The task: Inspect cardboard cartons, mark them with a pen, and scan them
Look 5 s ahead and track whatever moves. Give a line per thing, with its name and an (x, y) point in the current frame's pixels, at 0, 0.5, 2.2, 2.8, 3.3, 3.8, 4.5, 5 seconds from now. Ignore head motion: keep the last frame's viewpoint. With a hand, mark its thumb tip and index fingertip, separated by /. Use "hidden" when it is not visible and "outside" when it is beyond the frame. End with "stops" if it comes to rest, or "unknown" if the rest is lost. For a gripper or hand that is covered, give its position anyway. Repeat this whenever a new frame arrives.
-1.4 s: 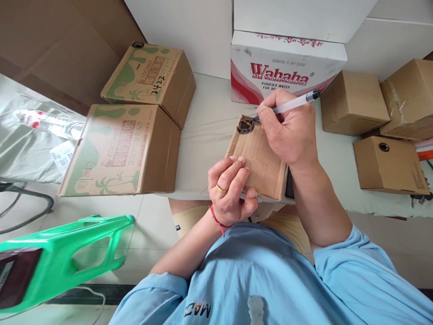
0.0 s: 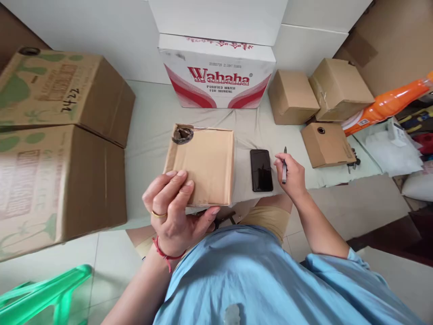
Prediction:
small brown carton with black corner mark: (202, 165) (196, 164) (227, 133) (200, 143) (179, 151) (182, 154) (136, 101) (146, 91)
black smartphone: (261, 170) (261, 170) (274, 135) (246, 151) (271, 158) (260, 167) (262, 171) (264, 170)
left hand: (219, 207)/(197, 185) (201, 200)/(188, 183) (242, 165)/(240, 152) unknown
right hand: (278, 161)/(274, 158) (294, 170)/(294, 156) (250, 177)/(295, 137) (230, 183)/(272, 144) (261, 173)/(282, 156) (256, 180)/(268, 165) (265, 182)/(268, 171) (316, 164)/(347, 156)

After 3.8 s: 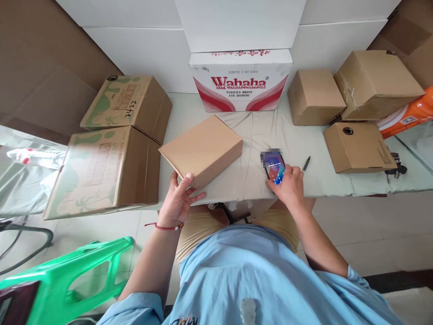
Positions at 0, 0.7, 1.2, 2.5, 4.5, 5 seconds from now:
small brown carton with black corner mark: (201, 151) (171, 108) (179, 100) stops
wide brown carton with black corner mark: (375, 84) (375, 84) (375, 84) (382, 88) (218, 172) (218, 168)
left hand: (192, 174)/(188, 169) (178, 118)/(182, 122) (192, 167)/(189, 171) (195, 185)/(194, 188) (186, 193)/(181, 188) (180, 190)/(181, 194)
right hand: (268, 181)/(283, 167) (276, 183)/(281, 172) (339, 168)/(381, 161) (394, 102)/(382, 106) (257, 181)/(252, 178) (249, 222)/(247, 185)

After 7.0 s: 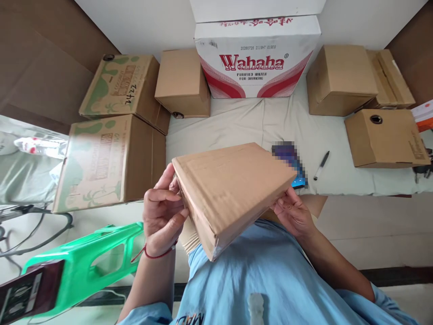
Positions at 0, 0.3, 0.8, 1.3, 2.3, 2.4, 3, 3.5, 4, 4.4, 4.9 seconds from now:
pen with black grip: (321, 165) (321, 165) (321, 165) (321, 165) (321, 165) (321, 165) (318, 166) (352, 151) (269, 132) (262, 131) (259, 131)
wide brown carton with black corner mark: (230, 194) (234, 186) (231, 186) (230, 196) (228, 179) (230, 179) (231, 183) stops
left hand: (188, 211)/(178, 202) (194, 206)/(180, 188) (179, 196)/(175, 188) (161, 203)/(173, 197) (223, 199)/(215, 176) (223, 199)/(215, 177) (240, 190)/(240, 175) (248, 181)/(247, 159) (249, 179)/(249, 154) stops
right hand: (278, 198)/(272, 180) (281, 195)/(280, 171) (281, 214)/(285, 192) (281, 198)/(282, 175) (267, 204)/(259, 199) (272, 199)/(265, 194) (325, 165)/(324, 167) (321, 140)/(333, 146) (251, 134)/(251, 142) stops

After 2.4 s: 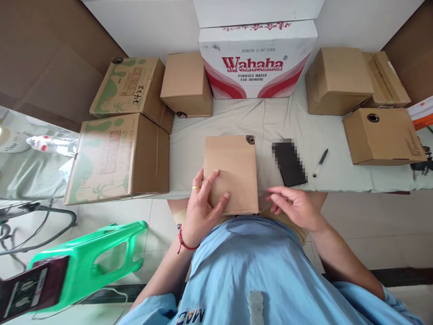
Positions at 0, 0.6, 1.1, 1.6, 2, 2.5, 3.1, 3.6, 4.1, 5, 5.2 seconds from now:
pen with black grip: (320, 162) (317, 163) (349, 144) (272, 128) (267, 128) (265, 127) (265, 128) (272, 133) (317, 159) (320, 158) (320, 158)
left hand: (225, 193)/(218, 172) (241, 183)/(242, 169) (249, 176)/(248, 156) (250, 174)/(250, 150) (250, 174)/(250, 151) (250, 174)/(250, 151) (250, 174)/(250, 152) (250, 174)/(250, 152) (249, 174)/(249, 151) (245, 173)/(244, 153) (245, 172)/(244, 153)
right hand: (272, 194)/(265, 190) (324, 163)/(323, 164) (318, 135)/(330, 141) (252, 130)/(252, 138) (250, 128)/(253, 137) (249, 129)/(252, 138) (251, 132)/(253, 141) (261, 133)/(260, 141) (320, 153)/(313, 148) (279, 170)/(297, 159) (281, 173)/(297, 163)

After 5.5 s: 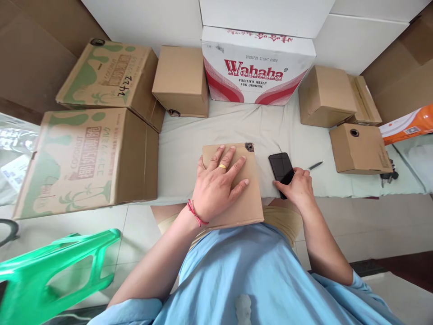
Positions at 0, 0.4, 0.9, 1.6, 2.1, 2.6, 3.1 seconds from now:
black smartphone: (282, 171) (283, 169) (264, 166) (275, 164) (281, 173) (286, 178) (286, 178)
wide brown carton with black corner mark: (232, 185) (233, 186) (234, 188) (234, 187) (236, 187) (224, 183) (178, 132)
left hand: (246, 179)/(244, 159) (245, 179)/(243, 159) (241, 179)/(244, 160) (245, 179)/(244, 159) (237, 175)/(232, 156) unknown
right hand: (275, 181)/(291, 171) (271, 182)/(290, 167) (247, 183)/(271, 163) (260, 177)/(285, 160) (274, 184)/(290, 172) (239, 209)/(236, 180) (188, 155)/(199, 144)

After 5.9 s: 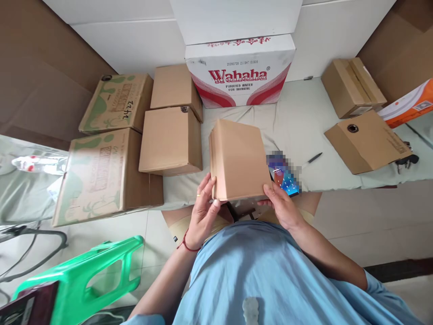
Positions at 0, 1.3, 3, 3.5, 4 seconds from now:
plain brown carton with clear tape: (239, 162) (228, 173) (236, 207) (234, 202) (228, 194)
right hand: (264, 184)/(255, 182) (262, 211)/(254, 191) (280, 194)/(270, 196) (274, 195)/(264, 176) (257, 211)/(250, 193)

